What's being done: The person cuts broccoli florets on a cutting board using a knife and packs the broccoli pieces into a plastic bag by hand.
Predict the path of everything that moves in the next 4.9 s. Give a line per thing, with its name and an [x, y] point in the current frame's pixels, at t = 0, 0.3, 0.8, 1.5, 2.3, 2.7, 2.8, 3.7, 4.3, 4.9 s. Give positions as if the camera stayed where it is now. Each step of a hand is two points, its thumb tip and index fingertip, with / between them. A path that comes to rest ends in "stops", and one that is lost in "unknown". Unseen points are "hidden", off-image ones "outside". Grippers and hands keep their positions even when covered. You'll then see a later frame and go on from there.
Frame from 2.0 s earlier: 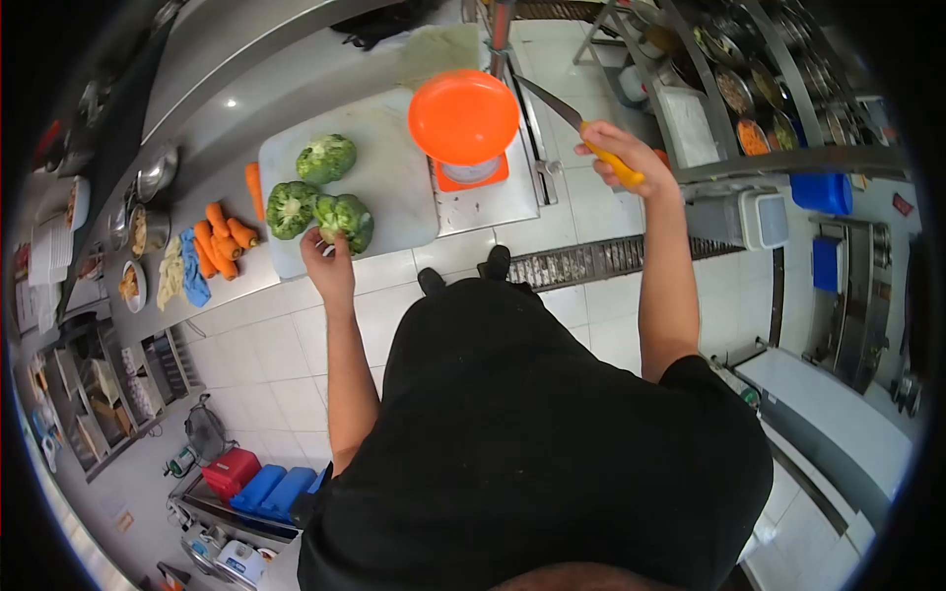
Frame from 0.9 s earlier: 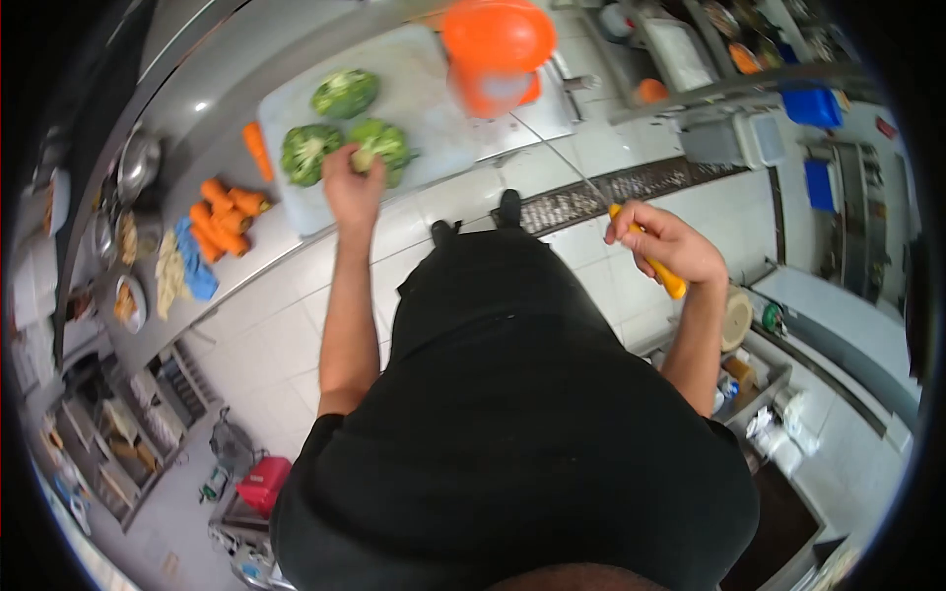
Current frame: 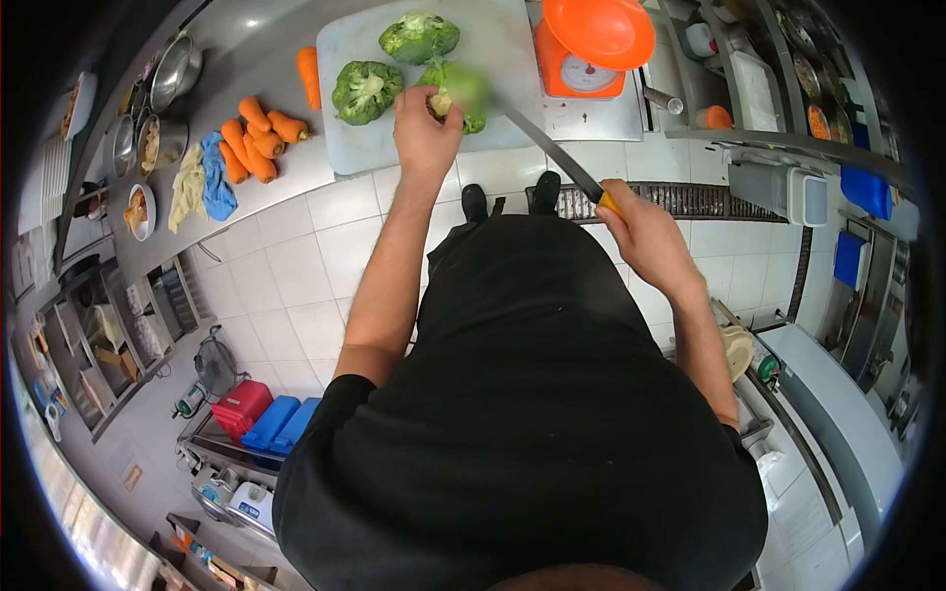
yellow-handled knife: [568, 164] [563, 160] [553, 153] [561, 145] [593, 114] [595, 135] [580, 146] [545, 136] [549, 119] [565, 148]
broccoli head with pale stem: [454, 96] [459, 95] [461, 94] [459, 93] [468, 80] [454, 83] [451, 85] [454, 83] [456, 83] [452, 96]
left hand: [462, 104]/[435, 93] [471, 106]/[443, 95] [472, 105]/[445, 93] [467, 100]/[441, 89] [472, 77]/[447, 63] [448, 86]/[425, 69] [444, 88]/[424, 69] [446, 86]/[434, 63] [449, 75]/[431, 60] [442, 107]/[432, 82]
right hand: [601, 210]/[610, 198] [598, 206]/[609, 194] [591, 202]/[602, 190] [592, 185]/[602, 168] [625, 162]/[633, 149] [630, 182]/[638, 172] [615, 192]/[620, 177] [578, 180]/[582, 157] [577, 160]/[586, 149] [603, 195]/[608, 180]

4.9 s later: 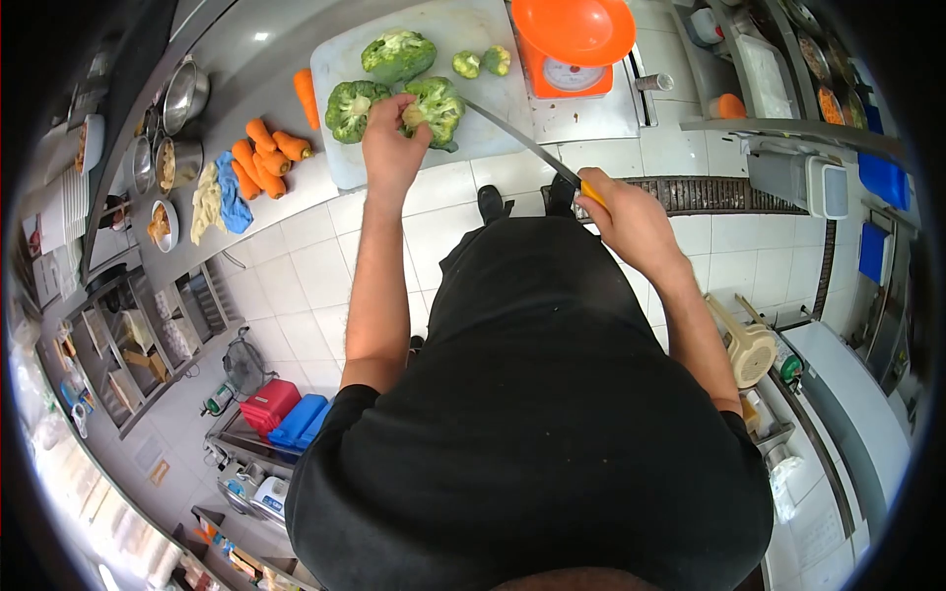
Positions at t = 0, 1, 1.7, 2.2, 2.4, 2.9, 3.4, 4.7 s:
yellow-handled knife: [541, 154] [523, 155] [516, 149] [521, 123] [525, 144] [525, 154] [516, 152] [557, 123]
small broccoli floret: hidden hidden hidden [446, 59] [436, 76] stops
left hand: [424, 121]/[412, 98] [427, 129]/[423, 103] [428, 123]/[419, 98] [444, 110]/[423, 92] [428, 110]/[403, 95] [430, 116]/[404, 99] [430, 114]/[409, 98] [416, 115]/[398, 100]
right hand: [583, 199]/[589, 183] [559, 193]/[565, 174] [553, 187]/[561, 168] [557, 174]/[567, 156] [562, 189]/[573, 172] [562, 195]/[573, 178] [559, 199]/[569, 180] [590, 168]/[600, 152]

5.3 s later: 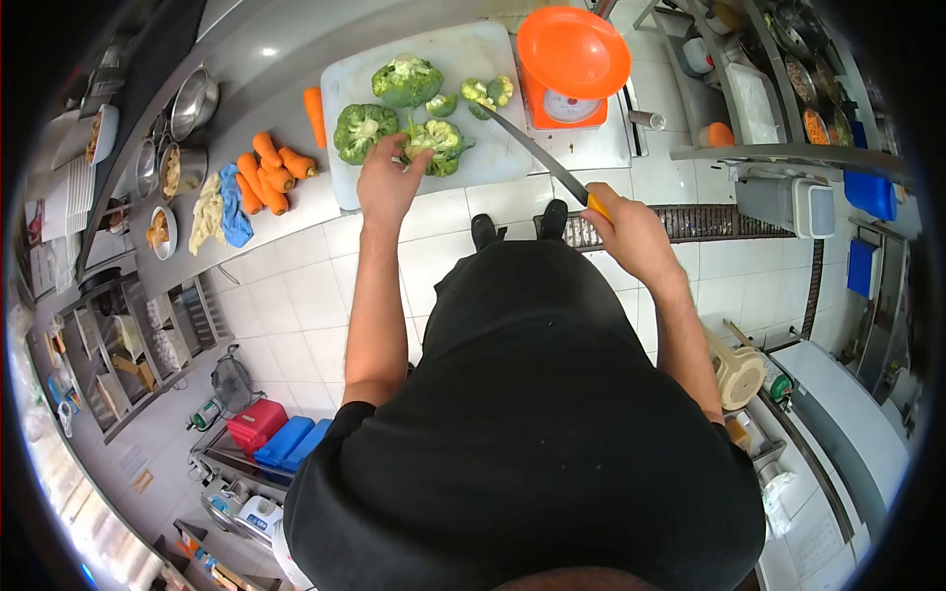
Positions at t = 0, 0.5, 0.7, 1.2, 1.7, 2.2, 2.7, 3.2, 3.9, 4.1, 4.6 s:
yellow-handled knife: [553, 165] [580, 205] [591, 217] [615, 324] [586, 383] [573, 396] [551, 414] [531, 415] [546, 403] [545, 402] [535, 401]
left hand: [429, 155]/[402, 142] [422, 151]/[401, 129] [476, 159]/[466, 133] [527, 214]/[543, 176] [523, 180]/[540, 166] unknown
right hand: [588, 213]/[598, 200] [609, 240]/[609, 221] [617, 257]/[620, 238] [603, 359]/[613, 352] [575, 395]/[573, 390] [560, 402]/[560, 398] [533, 417]/[536, 411] [515, 417]/[517, 411] [528, 407]/[530, 401] [529, 404]/[531, 399] [519, 403]/[520, 398]

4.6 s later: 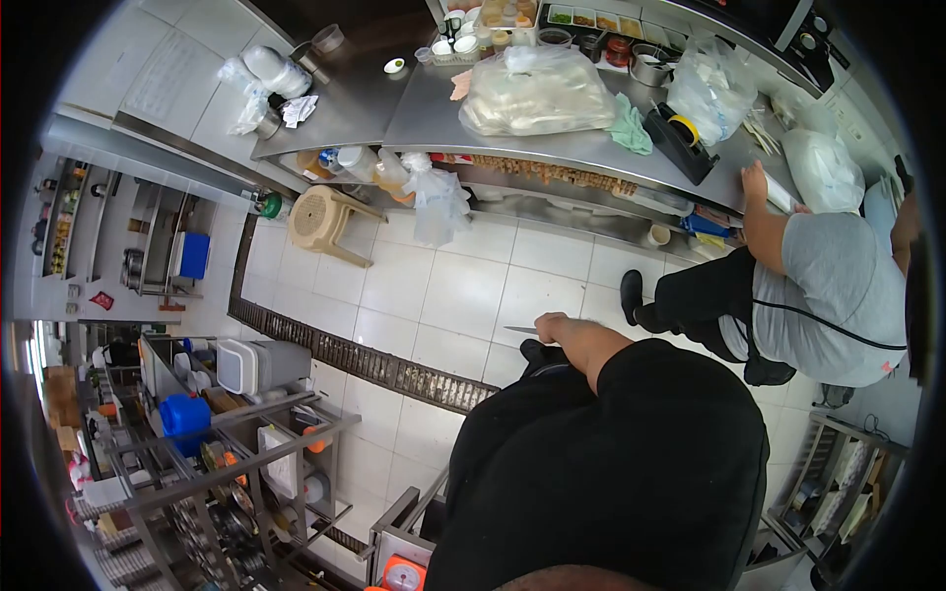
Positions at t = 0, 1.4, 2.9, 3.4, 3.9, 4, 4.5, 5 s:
yellow-handled knife: [532, 329] [460, 362] [446, 589] outside outside outside [435, 590] outside
right hand: [548, 338]/[547, 335] [465, 365]/[473, 362] [438, 580]/[429, 574] [443, 586]/[435, 583] [444, 586]/[437, 583] [445, 585]/[437, 582] [428, 581]/[420, 577] [439, 589]/[432, 585]

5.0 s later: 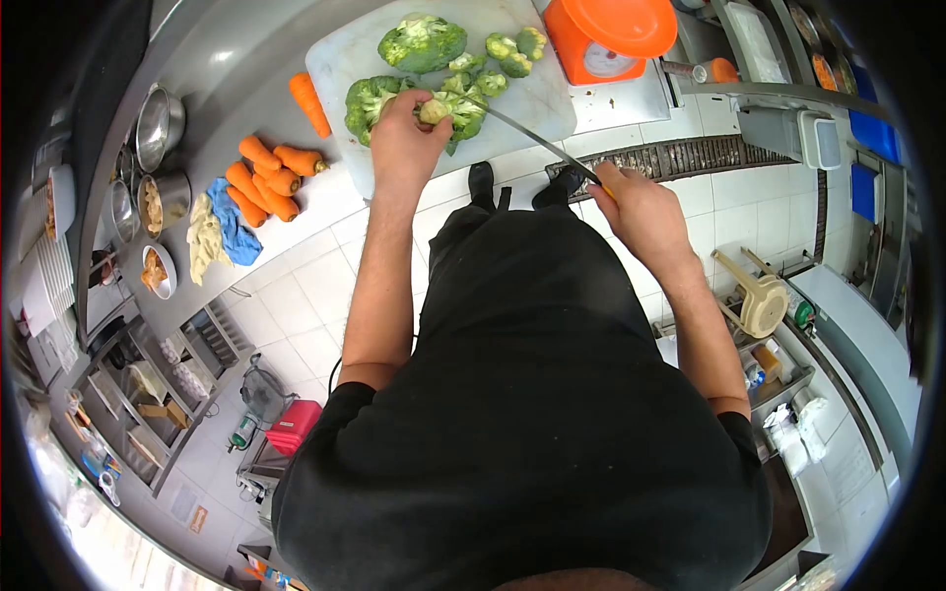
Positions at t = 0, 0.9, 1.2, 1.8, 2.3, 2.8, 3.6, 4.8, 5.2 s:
yellow-handled knife: [557, 151] [535, 147] [555, 136] [559, 170] [563, 179] [553, 167] [539, 155] [563, 142] [599, 159]
broccoli head with pale stem: [451, 112] [454, 112] [453, 111] [452, 108] [457, 105] [456, 103] [453, 104] [461, 102] [471, 102]
left hand: [448, 120]/[427, 102] [451, 123]/[431, 101] [453, 119]/[425, 96] [445, 104]/[433, 116] [448, 99]/[438, 115] [447, 97]/[439, 113] [440, 102]/[436, 112] [452, 104]/[425, 108] [477, 128]/[435, 81]
right hand: [595, 189]/[607, 181] [569, 182]/[582, 176] [591, 182]/[607, 179] [597, 218]/[615, 215] [603, 228]/[619, 224] [586, 211]/[605, 208] [571, 193]/[584, 183] [590, 182]/[608, 179] [617, 199]/[633, 202]

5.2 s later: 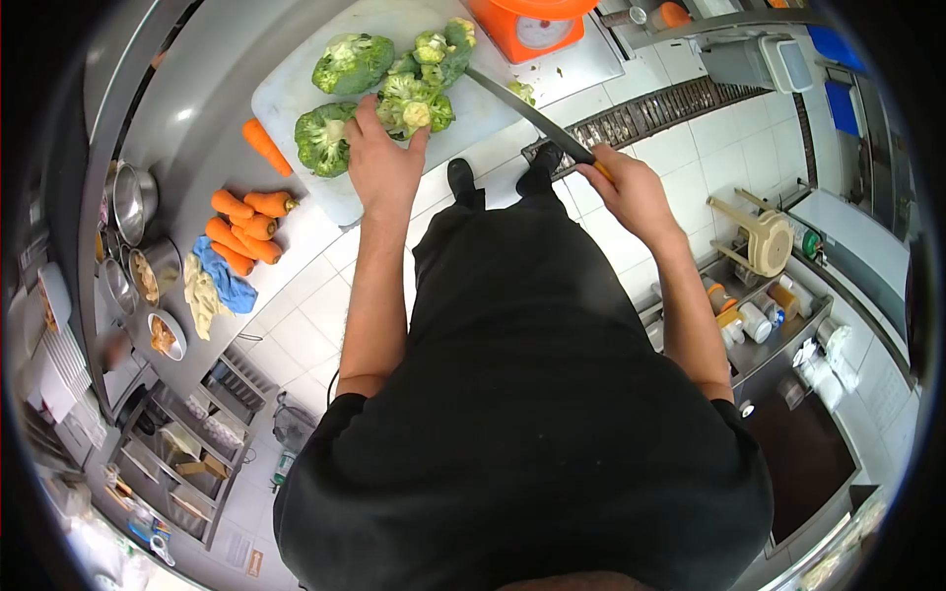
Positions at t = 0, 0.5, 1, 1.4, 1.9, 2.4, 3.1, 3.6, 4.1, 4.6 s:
yellow-handled knife: [553, 131] [588, 192] [529, 156] [550, 151] [523, 166] [509, 153] [494, 142] [484, 135] [497, 139] [509, 146]
broccoli head with pale stem: [414, 108] [411, 122] [400, 127] [400, 121] [402, 112] [397, 109] [394, 106] [391, 101] [388, 106] [395, 113]
small pale broccoli floret: [519, 93] [520, 103] [457, 72] [464, 66] stops
left hand: [424, 132]/[371, 97] [416, 140]/[399, 108] [419, 143]/[376, 130] [418, 133]/[378, 122] [413, 126]/[384, 122] [410, 120]/[379, 118] [402, 120]/[371, 112] [403, 115]/[369, 109] [398, 113]/[368, 111] [401, 132]/[370, 117]
right hand: [581, 168]/[599, 168] [604, 231]/[612, 247] [544, 185]/[559, 192] [576, 194]/[593, 199] [565, 208]/[583, 209] [555, 194]/[573, 190] [542, 180]/[558, 176] [527, 172]/[542, 166] [537, 178]/[556, 172] [554, 180]/[574, 180]

